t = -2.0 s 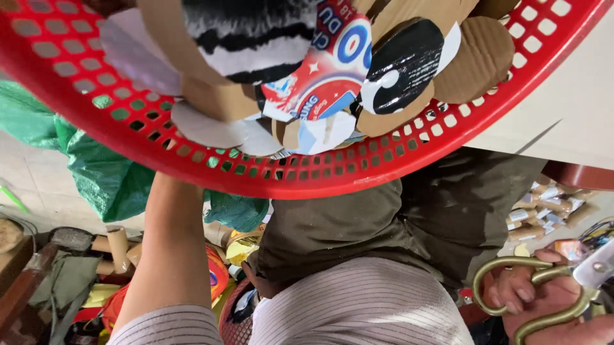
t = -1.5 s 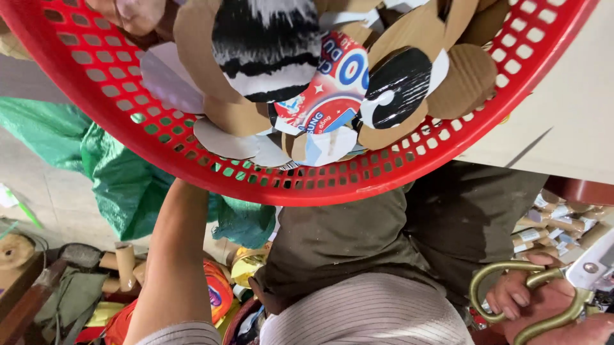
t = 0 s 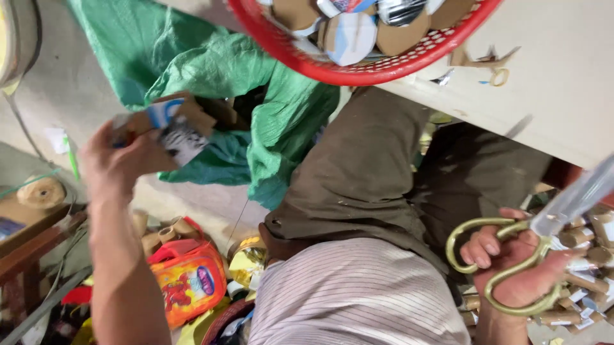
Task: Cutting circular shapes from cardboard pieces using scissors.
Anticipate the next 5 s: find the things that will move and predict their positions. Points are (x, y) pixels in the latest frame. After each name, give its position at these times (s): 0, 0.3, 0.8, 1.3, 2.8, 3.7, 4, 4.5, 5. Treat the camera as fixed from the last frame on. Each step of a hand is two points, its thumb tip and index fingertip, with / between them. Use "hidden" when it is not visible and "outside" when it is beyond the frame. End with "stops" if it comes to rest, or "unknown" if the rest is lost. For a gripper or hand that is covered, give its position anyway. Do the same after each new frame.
brass-handled scissors: (544, 226) (564, 211) (577, 149) (577, 182) (529, 198) (494, 216) (515, 228) (521, 243) (524, 247)
bunch of cardboard squares: (168, 132) (324, 141) (522, 30) (548, 34) (570, 28) stops
brown cardboard piece with blue-marked white back: hidden hidden hidden hidden (500, 141) (479, 167) (493, 173) (508, 182) (502, 189)
white cardboard piece with blue letter: (165, 112) (321, 113) outside (605, 14) stops
left hand: (150, 139)/(131, 123) (284, 145)/(269, 113) (537, 15)/outside (524, 89)/(545, 15) (493, 144)/(494, 129) (490, 182)/(485, 188) (499, 187)/(491, 195) (512, 195)/(495, 204) (502, 199)/(483, 202)
right hand: (578, 258)/(495, 216) (589, 249)/(504, 204) (573, 144)/(536, 155) (584, 184)/(534, 175) (556, 231)/(482, 197) (494, 257)/(465, 225) (540, 265)/(474, 234) (539, 288)/(482, 247) (546, 286)/(479, 254)

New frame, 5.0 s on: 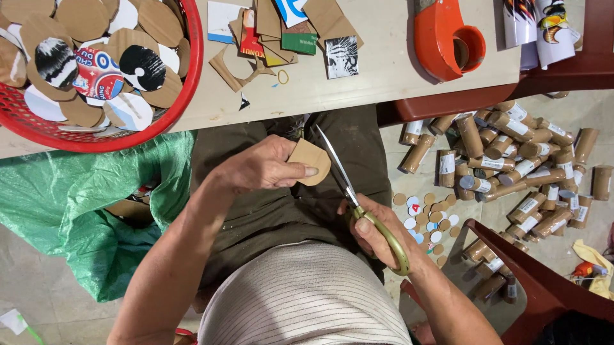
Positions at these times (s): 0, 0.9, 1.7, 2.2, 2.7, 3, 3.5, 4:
brass-handled scissors: (351, 196) (342, 187) (342, 192) (345, 189) (349, 192) (356, 194) (359, 200) (363, 197)
brown cardboard piece with blue-marked white back: (310, 162) (306, 155) (298, 144) (307, 152) (313, 162) (316, 158) (253, 132) (54, 128)
left hand: (311, 170)/(305, 178) (308, 160)/(315, 157) (299, 146)/(306, 152) (310, 160)/(310, 170) (316, 173)/(307, 184) (320, 166)/(314, 177) (245, 148)/(257, 127) (268, 58)/(244, 25)
right hand: (359, 222)/(340, 217) (344, 222)/(333, 198) (341, 215)/(332, 212) (351, 209)/(334, 210) (357, 216)/(340, 211) (361, 217)/(346, 215) (363, 224)/(352, 220) (374, 217)/(349, 212)

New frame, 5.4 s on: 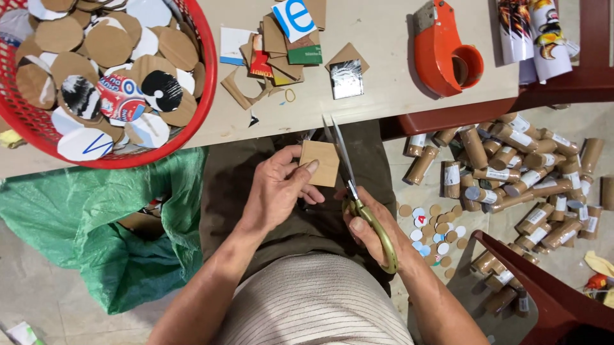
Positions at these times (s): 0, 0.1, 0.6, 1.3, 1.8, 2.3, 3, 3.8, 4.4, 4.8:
brass-handled scissors: (351, 191) (351, 193) (352, 199) (353, 203) (355, 202) (352, 203) (349, 203) (346, 206) (352, 209) (349, 204)
left hand: (313, 164)/(320, 155) (310, 164)/(318, 156) (311, 155)/(316, 148) (317, 177)/(314, 189) (316, 167)/(322, 168) (325, 178)/(326, 188) (324, 178)/(329, 187) (320, 175)/(326, 178) (313, 184)/(312, 195) (317, 175)/(320, 187)
right hand: (353, 221)/(340, 198) (357, 220)/(340, 206) (351, 221)/(340, 216) (360, 229)/(342, 223) (356, 224)/(341, 220) (361, 230)/(340, 216) (355, 236)/(343, 218) (347, 236)/(342, 224) (359, 232)/(342, 230) (356, 237)/(340, 215)

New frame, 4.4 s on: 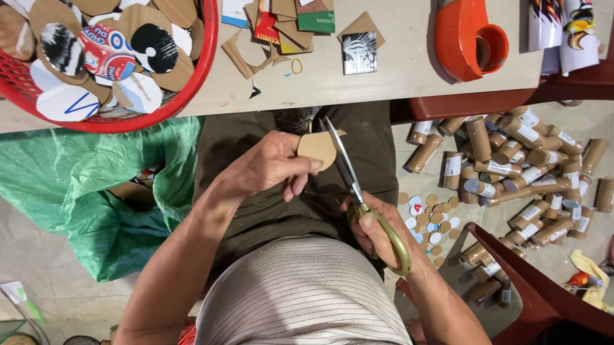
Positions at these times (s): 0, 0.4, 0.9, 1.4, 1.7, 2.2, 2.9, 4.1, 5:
brass-handled scissors: (356, 193) (353, 187) (346, 191) (355, 186) (364, 185) (355, 201) (368, 160) (347, 175) (353, 186)
plain brown cardboard piece: (317, 151) (321, 155) (311, 163) (287, 133) (145, 42) stops
white cardboard piece with blue letter: outside outside outside outside outside outside (338, 97) (306, 120) (308, 136)
left hand: (317, 163)/(314, 175) (322, 154)/(323, 167) (312, 162)/(309, 176) (279, 139)/(267, 154) (112, 52)/outside (329, 15)/outside (317, 95)/(313, 95) (307, 125)/(313, 122) (307, 146)/(304, 160)
right hand: (363, 216)/(343, 213) (360, 220)/(342, 198) (357, 227)/(338, 208) (354, 210)/(342, 205) (372, 216)/(347, 191) (349, 242)/(349, 200) (375, 197)/(349, 160) (345, 197)/(333, 191) (357, 207)/(343, 208)

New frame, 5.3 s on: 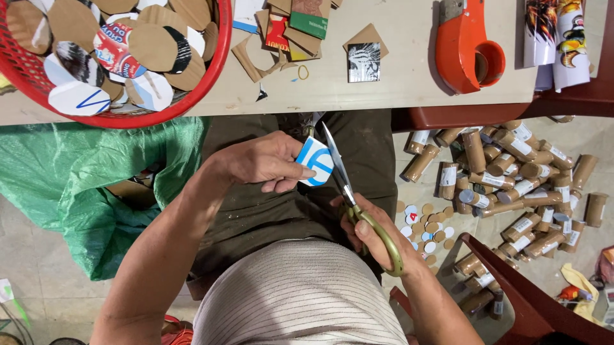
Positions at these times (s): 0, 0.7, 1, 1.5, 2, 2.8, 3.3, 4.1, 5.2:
brass-handled scissors: (348, 196) (352, 191) (350, 194) (351, 198) (346, 193) (349, 196) (347, 200) (347, 204) (382, 172)
white cardboard piece with blue letter: (315, 162) (320, 158) (318, 160) (314, 155) (314, 156) (313, 157) (310, 162) (304, 164) (168, 17)
left hand: (311, 174)/(304, 185) (330, 163)/(328, 179) (329, 172)/(321, 188) (315, 171)/(308, 181) (324, 161)/(330, 166) (317, 157)/(313, 172) (313, 161)/(310, 175) (307, 164)/(301, 173) (317, 25)/(315, 2)
right hand: (360, 226)/(335, 209) (355, 226)/(347, 213) (360, 219)/(336, 210) (356, 222)/(337, 218) (354, 232)/(345, 222) (352, 229)/(341, 216) (350, 223)/(336, 219) (357, 243)/(339, 218) (390, 191)/(361, 186)

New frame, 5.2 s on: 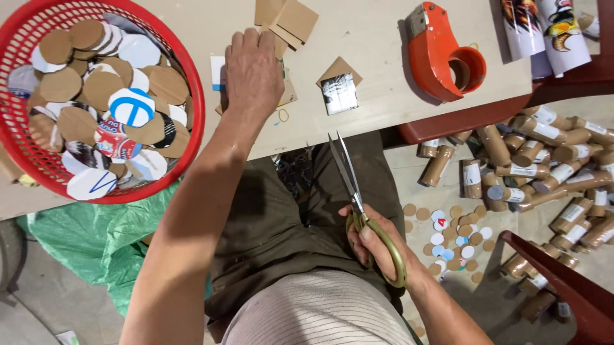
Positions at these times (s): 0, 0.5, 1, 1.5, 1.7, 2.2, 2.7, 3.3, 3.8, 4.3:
brass-handled scissors: (357, 202) (333, 209) (328, 219) (329, 223) (331, 218) (331, 221) (340, 220) (346, 221) (341, 222) (339, 219)
green and brown cardboard piece: hidden (288, 185) (285, 202) (272, 200) (275, 191) (285, 200) (293, 191) (311, 197) (297, 192) (299, 195)
left hand: (276, 65)/(269, 46) (288, 173)/(285, 171) (289, 187)/(293, 182) (283, 184)/(283, 185) (286, 185)/(290, 178) (300, 199)/(303, 212) (301, 197)/(303, 206) (318, 192)/(317, 203) (308, 197)/(310, 201) (318, 195)/(316, 211)
right hand: (361, 226)/(342, 215) (329, 253)/(324, 209) (330, 257)/(322, 227) (327, 247)/(324, 241) (328, 244)/(323, 236) (333, 254)/(325, 231) (336, 246)/(330, 233) (350, 249)/(332, 231) (345, 252)/(332, 242) (340, 259)/(335, 231)

